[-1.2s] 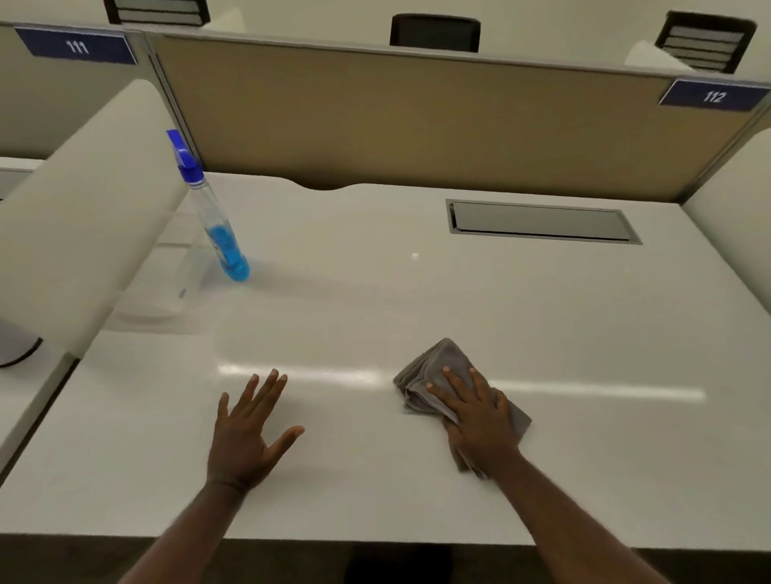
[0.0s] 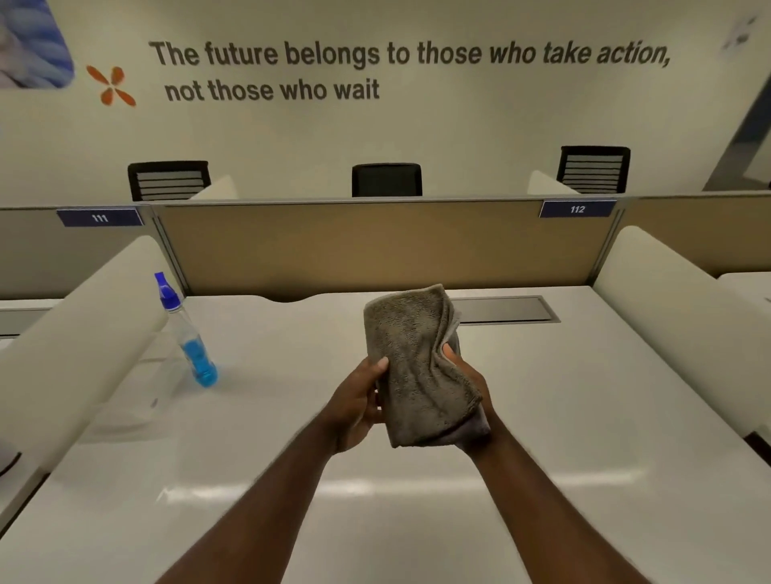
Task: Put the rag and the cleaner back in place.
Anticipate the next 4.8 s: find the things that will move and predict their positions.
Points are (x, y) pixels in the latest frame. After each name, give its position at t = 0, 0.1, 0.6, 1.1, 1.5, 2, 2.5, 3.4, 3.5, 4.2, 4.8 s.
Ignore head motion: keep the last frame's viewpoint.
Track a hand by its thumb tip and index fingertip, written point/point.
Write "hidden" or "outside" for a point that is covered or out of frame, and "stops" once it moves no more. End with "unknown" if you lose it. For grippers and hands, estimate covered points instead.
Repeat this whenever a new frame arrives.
gray folded rag: (420, 367) (422, 364) (405, 362) (397, 358) (388, 355) (323, 389) (205, 384) (103, 346) (99, 348) (104, 376) (101, 387)
left hand: (390, 361)/(402, 356) (393, 357)/(397, 343) (374, 361)/(377, 336) (372, 364)/(360, 351) (382, 397)/(383, 365) (333, 433)/(315, 405) (149, 444)/(104, 402) (123, 434)/(93, 399) stops
right hand: (438, 348)/(416, 342) (443, 341)/(425, 331) (441, 358)/(433, 333) (421, 355)/(437, 342) (401, 335)/(409, 297) (323, 382)/(327, 370) (201, 379)/(215, 354) (97, 344)/(109, 322) (97, 346)/(107, 324) (111, 375)/(105, 361) (107, 392)/(115, 397)

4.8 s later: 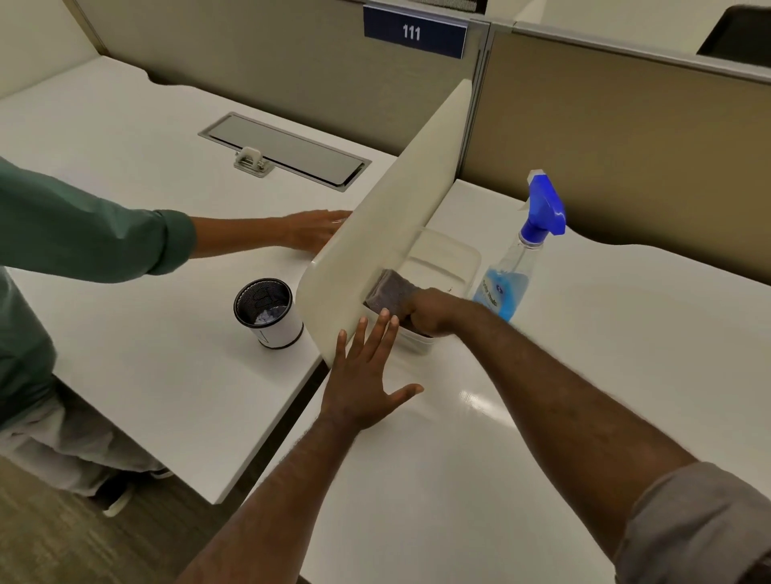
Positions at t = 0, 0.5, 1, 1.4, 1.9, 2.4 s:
gray folded rag: (392, 297) (409, 304) stops
blue cleaner spray bottle: (518, 260) (518, 260) (516, 260) (551, 225) (469, 199) (455, 227)
left hand: (420, 383)/(390, 319) (422, 422)/(394, 358) (428, 389)/(393, 325) (426, 383)/(396, 322) stops
right hand: (404, 314)/(404, 317) (495, 282)/(555, 269) (498, 282)/(525, 265) (535, 247)/(565, 229) (457, 229)/(475, 204) (447, 249)/(461, 226)

